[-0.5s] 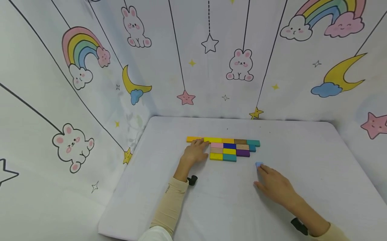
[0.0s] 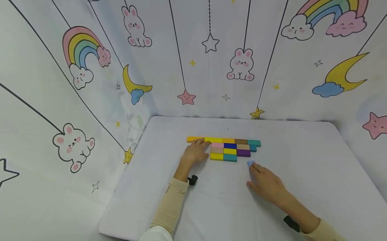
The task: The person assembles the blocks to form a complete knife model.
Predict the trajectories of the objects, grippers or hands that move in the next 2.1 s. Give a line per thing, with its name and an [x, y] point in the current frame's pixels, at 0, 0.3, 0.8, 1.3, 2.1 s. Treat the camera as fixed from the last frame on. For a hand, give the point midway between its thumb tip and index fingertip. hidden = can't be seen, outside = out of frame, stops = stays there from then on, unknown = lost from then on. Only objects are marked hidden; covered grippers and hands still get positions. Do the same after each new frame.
small light blue block: [251, 163] [246, 162] [243, 160] [241, 158] [240, 157]
right hand: [251, 177] [246, 176] [242, 174] [240, 171] [240, 169]

